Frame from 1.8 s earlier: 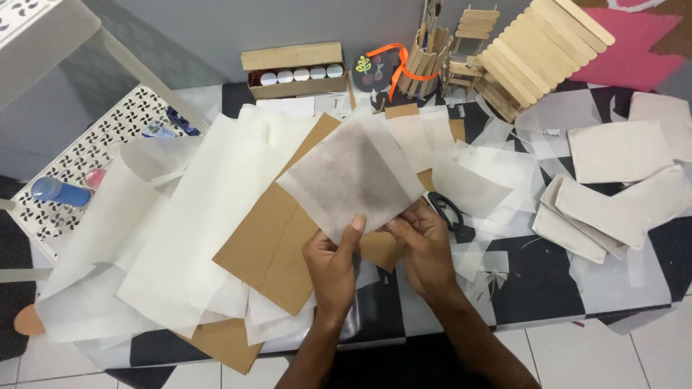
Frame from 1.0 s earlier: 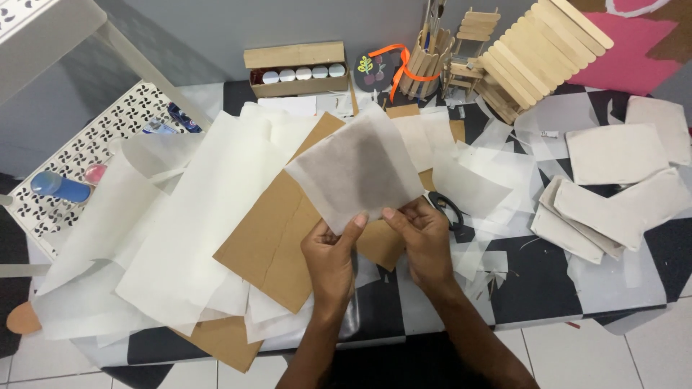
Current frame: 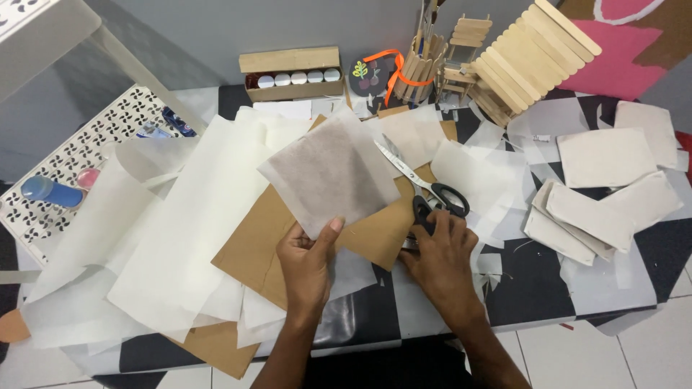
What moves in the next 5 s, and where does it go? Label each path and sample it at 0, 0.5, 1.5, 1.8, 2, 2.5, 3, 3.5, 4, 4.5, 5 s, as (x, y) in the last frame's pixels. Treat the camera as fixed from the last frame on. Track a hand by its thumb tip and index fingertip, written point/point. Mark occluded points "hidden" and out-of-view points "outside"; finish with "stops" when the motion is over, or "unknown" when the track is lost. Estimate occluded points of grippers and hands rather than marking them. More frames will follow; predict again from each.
white fabric-covered cardboard piece: (330, 173) (327, 174) (355, 164) (360, 174) (363, 175) (372, 179) (344, 175) (356, 176) (349, 183) (347, 174) (350, 181)
small purple stapler: hidden (427, 263) (388, 232) (389, 235) (389, 237) (391, 238) (420, 229) (428, 223) (427, 221) (421, 216) (431, 226)
black-handled scissors: (419, 185) (429, 199) stops
left hand: (346, 214)/(336, 208) (341, 218)/(336, 208) (362, 216)/(353, 207) (368, 228)/(359, 218) (368, 228)/(359, 218) (369, 232)/(362, 219) (349, 220)/(339, 211) (376, 230)/(371, 214) (366, 223)/(369, 215) (376, 222)/(372, 206) (375, 221)/(372, 219)
right hand: (403, 255)/(413, 237) (424, 276)/(437, 262) (381, 244)/(374, 204) (387, 247)/(382, 213) (387, 248)/(383, 215) (385, 250)/(381, 231) (393, 234)/(399, 203) (392, 219)/(407, 200) (399, 218)/(409, 202) (396, 215)/(404, 199) (400, 215)/(414, 204)

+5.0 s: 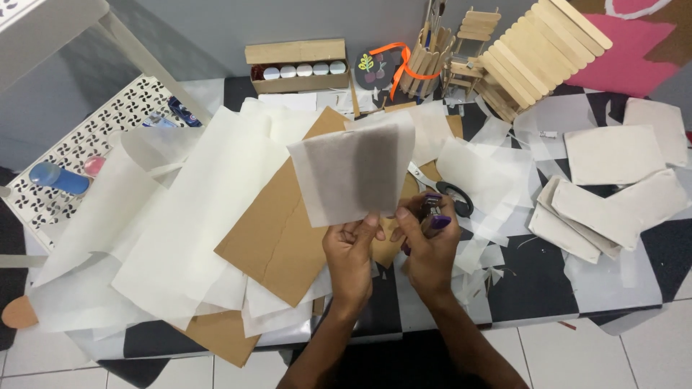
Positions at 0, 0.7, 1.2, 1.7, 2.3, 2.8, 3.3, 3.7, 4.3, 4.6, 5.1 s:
white fabric-covered cardboard piece: (351, 173) (331, 166) (349, 183) (356, 186) (366, 183) (385, 166) (369, 170) (361, 176) (362, 170) (353, 172) (352, 177)
small purple stapler: (431, 219) (395, 217) (390, 230) (394, 228) (429, 214) (436, 209) (423, 220) (457, 214) (450, 204) (433, 217) (431, 222)
left hand: (375, 214)/(372, 212) (361, 212)/(361, 211) (371, 217)/(371, 221) (378, 221)/(376, 216) (374, 221)/(361, 197) (375, 215)/(370, 196) (364, 213)/(360, 204) (356, 217)/(349, 205) (358, 212)/(354, 210) (369, 207)/(364, 204) (368, 215)/(362, 209)
right hand: (400, 208)/(415, 197) (385, 232)/(383, 191) (380, 240)/(381, 207) (385, 234)/(385, 213) (400, 206)/(420, 193) (403, 206)/(424, 189) (384, 209)/(413, 199) (429, 193)/(452, 186) (418, 199)/(435, 185) (399, 207)/(419, 195) (400, 209)/(416, 199)

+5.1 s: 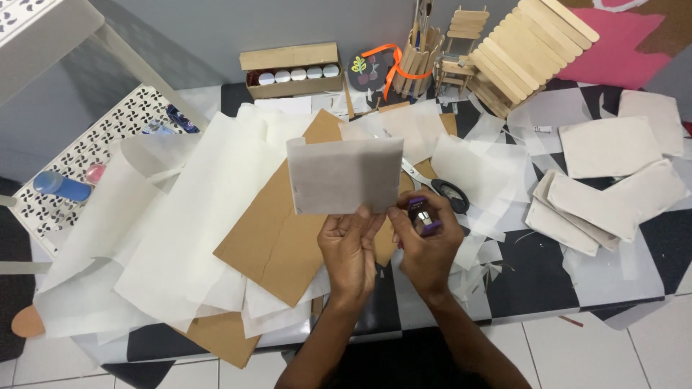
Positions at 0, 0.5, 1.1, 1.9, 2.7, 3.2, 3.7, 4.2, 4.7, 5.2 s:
white fabric-covered cardboard piece: (346, 176) (348, 187) (348, 177) (328, 177) (346, 182) (331, 176) (349, 177) (345, 171) (348, 170) (340, 181)
small purple stapler: (423, 217) (426, 211) (424, 210) (381, 224) (393, 232) (387, 226) (425, 211) (411, 219) stops
left hand: (363, 213)/(357, 207) (369, 212)/(366, 207) (365, 213)/(363, 217) (350, 210)/(343, 199) (365, 216)/(360, 208) (348, 204)/(337, 190) (342, 213)/(336, 195) (368, 212)/(373, 219) (359, 212)/(361, 205) (365, 217)/(359, 204)
right hand: (392, 206)/(407, 195) (394, 205)/(411, 188) (389, 211)/(410, 190) (365, 243)/(373, 204) (372, 227)/(376, 206) (379, 228)/(377, 206) (393, 207)/(414, 186) (383, 208)/(407, 191) (382, 209)/(402, 196) (388, 208)/(398, 198)

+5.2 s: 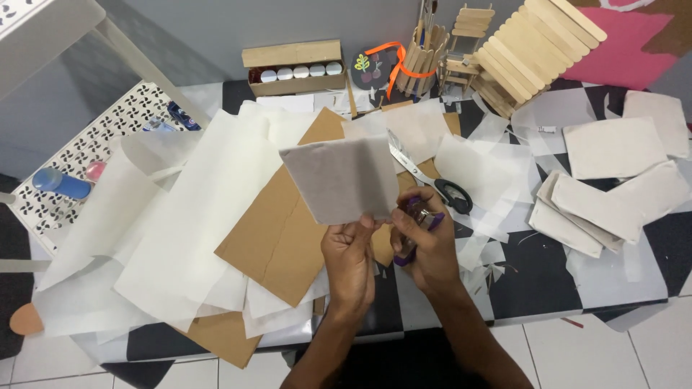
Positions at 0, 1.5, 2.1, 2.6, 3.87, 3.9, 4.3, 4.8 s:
white fabric-covered cardboard piece: (343, 180) (346, 185) (359, 186) (344, 178) (369, 184) (369, 184) (362, 188) (342, 193)
small purple stapler: (417, 220) (384, 227) (394, 235) (418, 225) (422, 224) (422, 224) (416, 227) (426, 227)
left hand: (368, 217)/(361, 204) (369, 214)/(358, 202) (373, 220)/(365, 206) (352, 216)/(339, 199) (370, 223)/(370, 216) (369, 222)/(370, 215) (362, 219)/(377, 222) (344, 223)/(346, 230)
right hand: (392, 208)/(401, 197) (371, 243)/(380, 200) (375, 233)/(382, 205) (393, 227)/(404, 191) (391, 212)/(410, 203) (392, 210)/(411, 202) (384, 215)/(407, 211) (403, 207)/(407, 192)

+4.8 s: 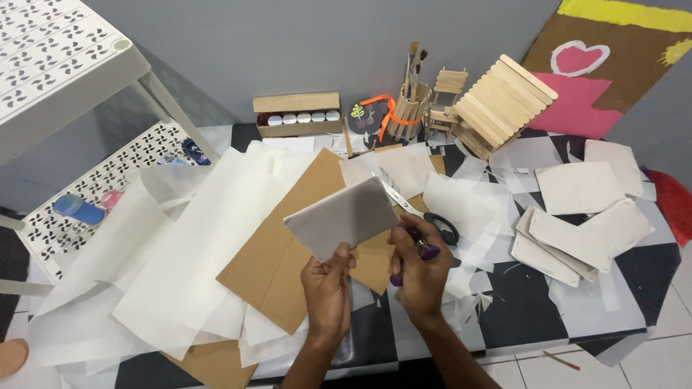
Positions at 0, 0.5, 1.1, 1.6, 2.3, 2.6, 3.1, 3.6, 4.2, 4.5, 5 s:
white fabric-covered cardboard piece: (343, 218) (351, 209) (352, 211) (348, 215) (345, 221) (348, 220) (336, 215) (369, 235) (375, 205) (374, 208) (367, 208)
small purple stapler: (418, 249) (413, 248) (412, 243) (416, 244) (389, 249) (396, 253) (399, 247) (431, 241) (414, 244) (407, 250) (382, 253)
left hand: (344, 246)/(346, 253) (346, 233)/(349, 232) (348, 227)/(346, 213) (357, 238)/(349, 228) (356, 238)/(345, 215) (360, 237)/(348, 216) (343, 235)/(331, 217) (348, 244)/(347, 217) (376, 240)/(351, 221) (373, 239)/(354, 224) (363, 238)/(337, 219)
right hand: (398, 230)/(400, 217) (393, 225)/(392, 222) (388, 231)/(394, 216) (388, 242)/(398, 228) (376, 265)/(387, 227) (381, 260)/(389, 230) (388, 258)/(392, 229) (398, 240)/(406, 222) (389, 235)/(405, 222) (383, 241)/(398, 228) (370, 261)/(380, 224)

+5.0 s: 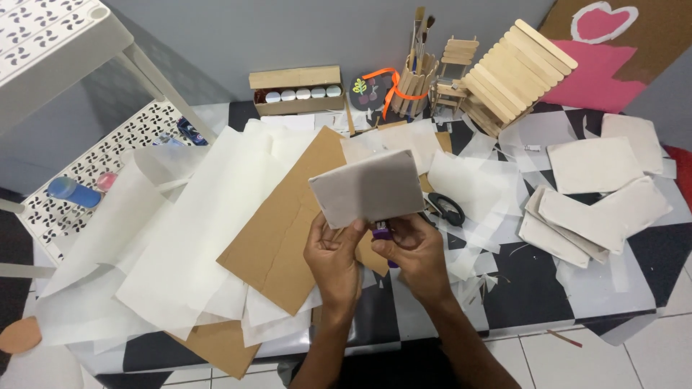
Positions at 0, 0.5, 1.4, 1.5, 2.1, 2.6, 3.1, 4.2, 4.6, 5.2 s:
white fabric-covered cardboard piece: (368, 189) (372, 193) (353, 206) (356, 215) (366, 231) (368, 193) (347, 188) (354, 199) (279, 191) (311, 195)
small purple stapler: (383, 236) (385, 237) (427, 229) (433, 228) (414, 235) (407, 239) (381, 235) (383, 238) (394, 228) hidden
left hand: (363, 221)/(336, 201) (367, 222)/(337, 199) (318, 221)/(290, 202) (316, 221)/(292, 197) (342, 212)/(322, 184) (374, 220)/(357, 205) (358, 216)/(340, 205) (360, 223)/(349, 218) (284, 214)/(281, 217) (310, 214)/(305, 215)
right hand: (370, 244)/(381, 206) (372, 245)/(384, 207) (414, 221)/(407, 197) (413, 220)/(412, 195) (388, 242)/(390, 231) (384, 225)/(387, 208) (363, 239)/(368, 203) (361, 237)/(367, 218) (386, 235)/(392, 209) (384, 205)/(376, 189)

